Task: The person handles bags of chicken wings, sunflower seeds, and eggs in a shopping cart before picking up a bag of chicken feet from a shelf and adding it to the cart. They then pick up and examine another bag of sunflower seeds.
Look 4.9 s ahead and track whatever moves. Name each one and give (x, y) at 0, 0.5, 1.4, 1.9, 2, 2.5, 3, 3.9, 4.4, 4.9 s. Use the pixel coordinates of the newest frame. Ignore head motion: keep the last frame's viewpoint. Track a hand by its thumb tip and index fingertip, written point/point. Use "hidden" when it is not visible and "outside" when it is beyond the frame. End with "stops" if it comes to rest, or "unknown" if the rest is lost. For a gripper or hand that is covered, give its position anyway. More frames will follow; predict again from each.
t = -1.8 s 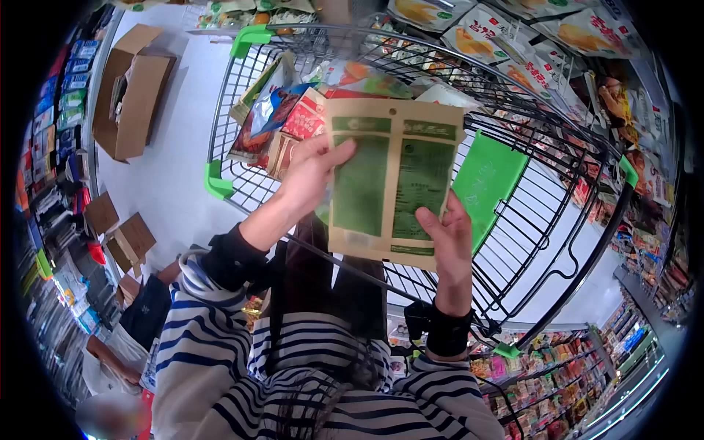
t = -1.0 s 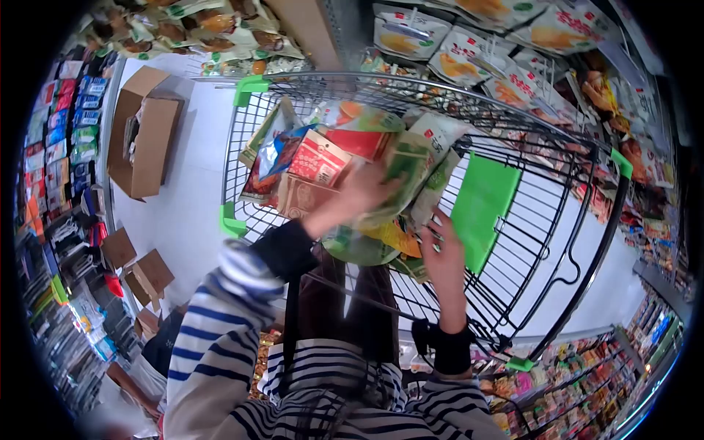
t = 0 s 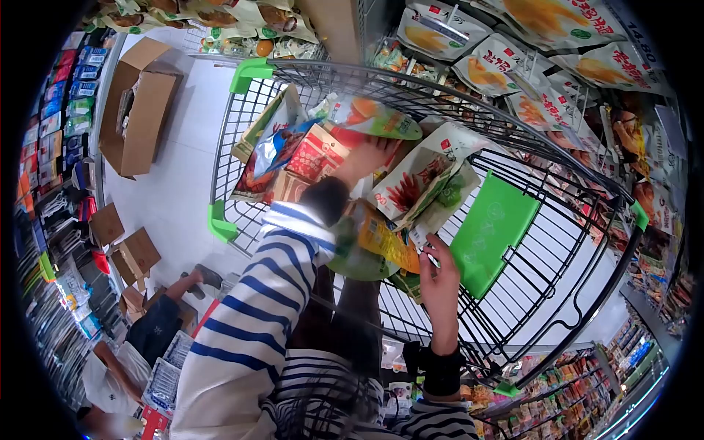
red and tan sunflower seed bag: (357, 141) (366, 127) (375, 262) (379, 267) (379, 261) (405, 265) (429, 237) (407, 253) (391, 258) (377, 266)
left hand: (382, 150)/(399, 135) (360, 125)/(370, 109) (282, 216)/(310, 187) (277, 197)/(318, 181) (275, 196)/(314, 179) (347, 281)/(387, 280) (358, 236)/(366, 188) (358, 209)/(371, 196) (373, 240)/(371, 206) (373, 235)/(375, 209)
right hand: (427, 255)/(433, 238) (424, 245)/(429, 232) (416, 247)/(416, 230) (433, 245)/(437, 225) (430, 244)/(440, 217) (456, 240)/(443, 218) (456, 243)/(454, 220) (427, 240)/(426, 216) (419, 247)/(420, 222) (418, 247)/(417, 224)

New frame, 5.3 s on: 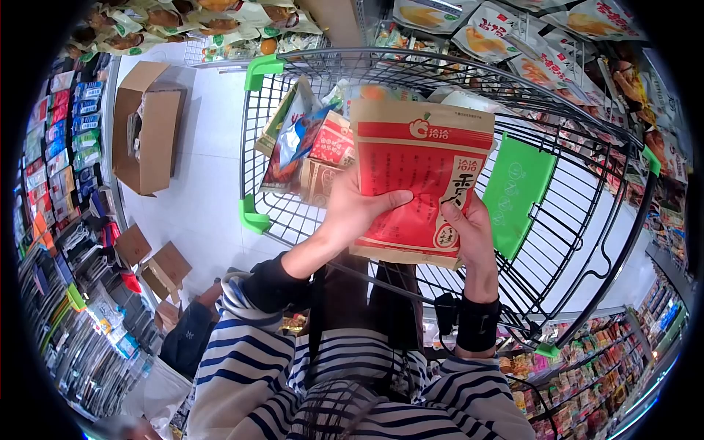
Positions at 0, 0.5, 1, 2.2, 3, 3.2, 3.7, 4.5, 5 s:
red and tan sunflower seed bag: (418, 181) (418, 185) (432, 181) stops
left hand: (405, 195)/(405, 170) (407, 191)/(408, 172) (384, 172)/(397, 177) (386, 177)/(395, 190) (386, 176)/(400, 183) (386, 176)/(399, 186) (387, 177)/(398, 187) stops
right hand: (445, 204)/(441, 186) (454, 197)/(443, 183) (478, 192)/(459, 184) unknown

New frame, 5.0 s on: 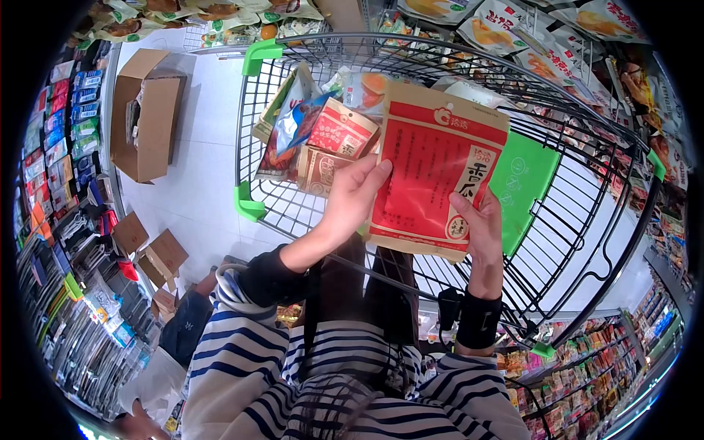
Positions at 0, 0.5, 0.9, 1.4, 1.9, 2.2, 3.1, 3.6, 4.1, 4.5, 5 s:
red and tan sunflower seed bag: (436, 170) (443, 172) (440, 170) (369, 133) (382, 145) (348, 171) (355, 178) (340, 177) stops
green and white egg bag: (366, 89) (366, 89) (366, 89) (366, 89) (366, 89) (366, 89) (367, 78) (368, 126) (347, 94) stops
small roasted chicken wing bag: hidden hidden hidden hidden hidden hidden hidden (405, 101) (391, 87) (382, 87) (387, 80)
white chicken feet bag: (473, 91) (473, 91) (473, 91) (443, 136) (440, 128) (433, 131) (434, 91) stops
left hand: (386, 164)/(396, 180) (391, 167)/(395, 181) (407, 177)/(411, 163) (359, 142)/(371, 128) (366, 160)/(376, 146) (352, 182)/(353, 177) (334, 207)/(350, 180) (327, 209)/(331, 186) (329, 200)/(332, 178) (319, 196)/(321, 174) (318, 185)/(320, 163)
right hand: (456, 195)/(457, 176) (460, 196)/(463, 178) (457, 189)/(460, 174) (432, 148)/(429, 143) (416, 146)/(417, 141) (418, 138)/(416, 135) (374, 111)/(371, 79) (390, 183)/(379, 159) (401, 86)/(409, 83) (394, 94)/(398, 92) (394, 84)/(402, 82)

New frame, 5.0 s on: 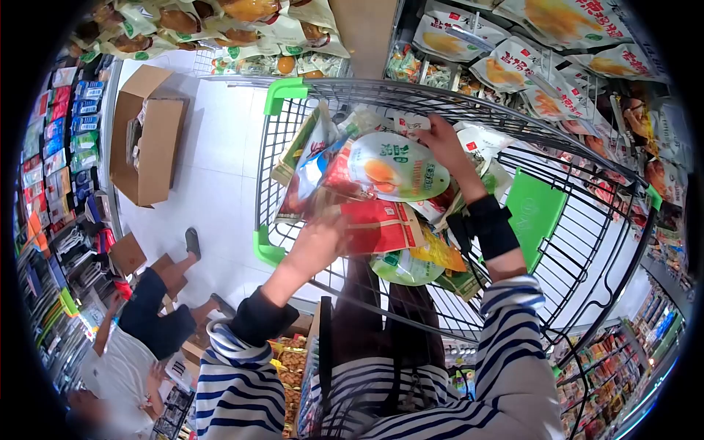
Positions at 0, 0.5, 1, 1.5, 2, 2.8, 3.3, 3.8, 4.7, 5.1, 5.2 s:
green and white egg bag: (398, 167) (398, 167) (398, 167) (392, 138) (402, 132) (410, 184) hidden hidden hidden hidden hidden
small roasted chicken wing bag: (414, 129) (449, 217) (431, 227) (349, 191) (344, 188) (348, 190) (350, 194) (355, 186) hidden hidden hidden
large roasted chicken wing bag: (368, 122) (368, 122) (368, 122) (368, 122) (368, 122) (382, 133) (379, 158) (387, 151) (528, 437) outside outside
left hand: (348, 236)/(349, 215) (403, 236)/(410, 218) (410, 257)/(410, 242) (329, 210)/(325, 202) (322, 205)/(324, 201) (323, 209)/(328, 203) (320, 212)/(326, 198) (332, 202)/(334, 184) outside/(473, 437) outside outside
right hand: (419, 132)/(426, 130) (478, 197)/(476, 181) (454, 210)/(453, 196) (406, 150)/(416, 133) (398, 150)/(389, 129) (414, 144)/(415, 137) (399, 195)/(392, 185) (417, 189)/(419, 183) unknown

